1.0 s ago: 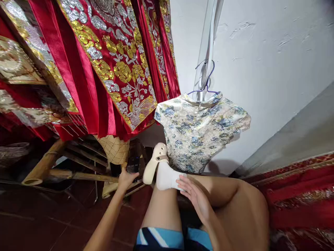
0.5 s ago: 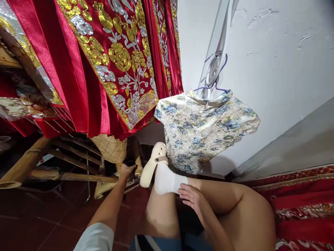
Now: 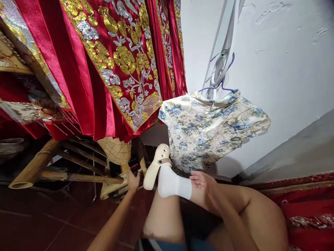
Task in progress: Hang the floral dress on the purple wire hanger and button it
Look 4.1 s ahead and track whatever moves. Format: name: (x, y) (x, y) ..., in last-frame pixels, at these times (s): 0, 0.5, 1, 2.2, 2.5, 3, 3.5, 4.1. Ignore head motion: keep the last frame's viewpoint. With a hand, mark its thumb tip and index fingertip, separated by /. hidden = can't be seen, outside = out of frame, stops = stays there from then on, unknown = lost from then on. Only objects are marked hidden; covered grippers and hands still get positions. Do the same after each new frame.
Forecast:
floral dress: (208, 130) (204, 130) (211, 136) (215, 130) (225, 135) (228, 171) (223, 207) (193, 149)
left hand: (141, 168)/(132, 165) (171, 177)/(171, 170) (205, 110)/(213, 97) (162, 109)/(165, 107) (169, 125)/(169, 124) (225, 157)/(224, 162) (237, 178)/(233, 165) (163, 146)/(160, 147)
right hand: (197, 171)/(191, 173) (199, 129)/(202, 135) (215, 102)/(210, 113) (208, 143)/(216, 155) (211, 151)/(216, 165) (225, 166)/(227, 178) (218, 184)/(204, 172) (215, 123)/(210, 118)

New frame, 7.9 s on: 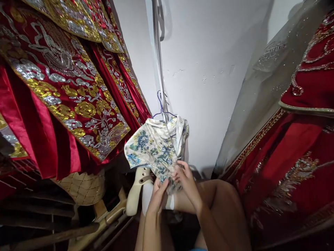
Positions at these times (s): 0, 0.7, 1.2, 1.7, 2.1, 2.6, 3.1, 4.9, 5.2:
floral dress: (159, 150) (160, 151) (162, 152) (173, 152) (161, 151) (165, 155) (165, 152) (183, 194) (162, 166)
left hand: (165, 176)/(167, 168) (162, 172)/(164, 170) (162, 174)/(157, 169) (174, 180)/(176, 177) (170, 181)/(172, 182) (158, 136)/(161, 129) (154, 127)/(157, 128) unknown
right hand: (176, 168)/(176, 166) (168, 168)/(170, 170) (177, 170)/(179, 180) (170, 174)/(170, 182) (166, 128)/(167, 132) (164, 133)/(166, 140) (168, 139)/(170, 146) (174, 187)/(177, 190) (180, 138)/(173, 130)

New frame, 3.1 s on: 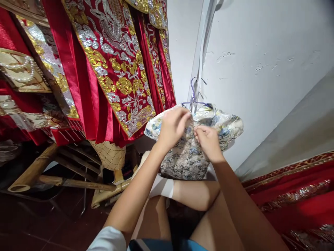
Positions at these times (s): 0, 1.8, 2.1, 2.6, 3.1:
floral dress: (190, 143) (203, 189) (181, 156) (182, 147) (187, 153)
purple wire hanger: (195, 105) (195, 105) (195, 105) (198, 110) (200, 112)
right hand: (195, 130)/(196, 138) (193, 180)/(196, 184) (207, 132)/(200, 122) (211, 126)/(213, 132) (212, 130)/(217, 137)

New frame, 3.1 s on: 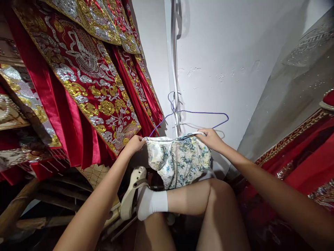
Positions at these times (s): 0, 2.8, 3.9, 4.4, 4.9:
floral dress: (178, 160) (180, 150) (180, 156) (180, 154) (179, 150)
purple wire hanger: (182, 121) (188, 113) (173, 122) stops
left hand: (149, 139)/(145, 143) (149, 136)/(163, 139) (181, 179)/(182, 172) (179, 178)/(177, 169) (179, 177)/(182, 176)
right hand: (196, 135)/(202, 140) (227, 125)/(223, 128) (185, 168)/(189, 181) (187, 169)/(189, 180) (179, 176)/(182, 187)

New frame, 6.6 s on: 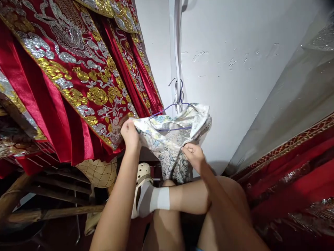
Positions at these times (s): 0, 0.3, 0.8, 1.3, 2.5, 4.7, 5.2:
floral dress: (176, 143) (190, 141) (199, 143) (189, 159) (175, 150) (189, 156) (181, 151)
purple wire hanger: (177, 115) (177, 115) (177, 115) (177, 115) (185, 114) (170, 119) (173, 114)
left hand: (134, 117)/(139, 120) (155, 138)/(155, 140) (188, 139)/(188, 143) (190, 135)/(193, 136) (145, 136)/(143, 141) (174, 118)/(178, 122) unknown
right hand: (181, 149)/(185, 155) (184, 166)/(185, 173) (188, 159)/(192, 162) (187, 145)/(182, 150) (199, 133)/(201, 136) (218, 188)/(203, 160) (191, 214)/(178, 193)

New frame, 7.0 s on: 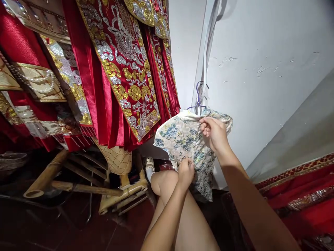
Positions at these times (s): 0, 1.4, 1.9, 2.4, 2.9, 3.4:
floral dress: (192, 143) (212, 147) (219, 190) (214, 180) (227, 159) (202, 151)
purple wire hanger: (198, 107) (198, 107) (198, 107) (198, 107) (198, 107) (189, 116)
right hand: (203, 119)/(200, 122) (201, 169)/(201, 179) unknown

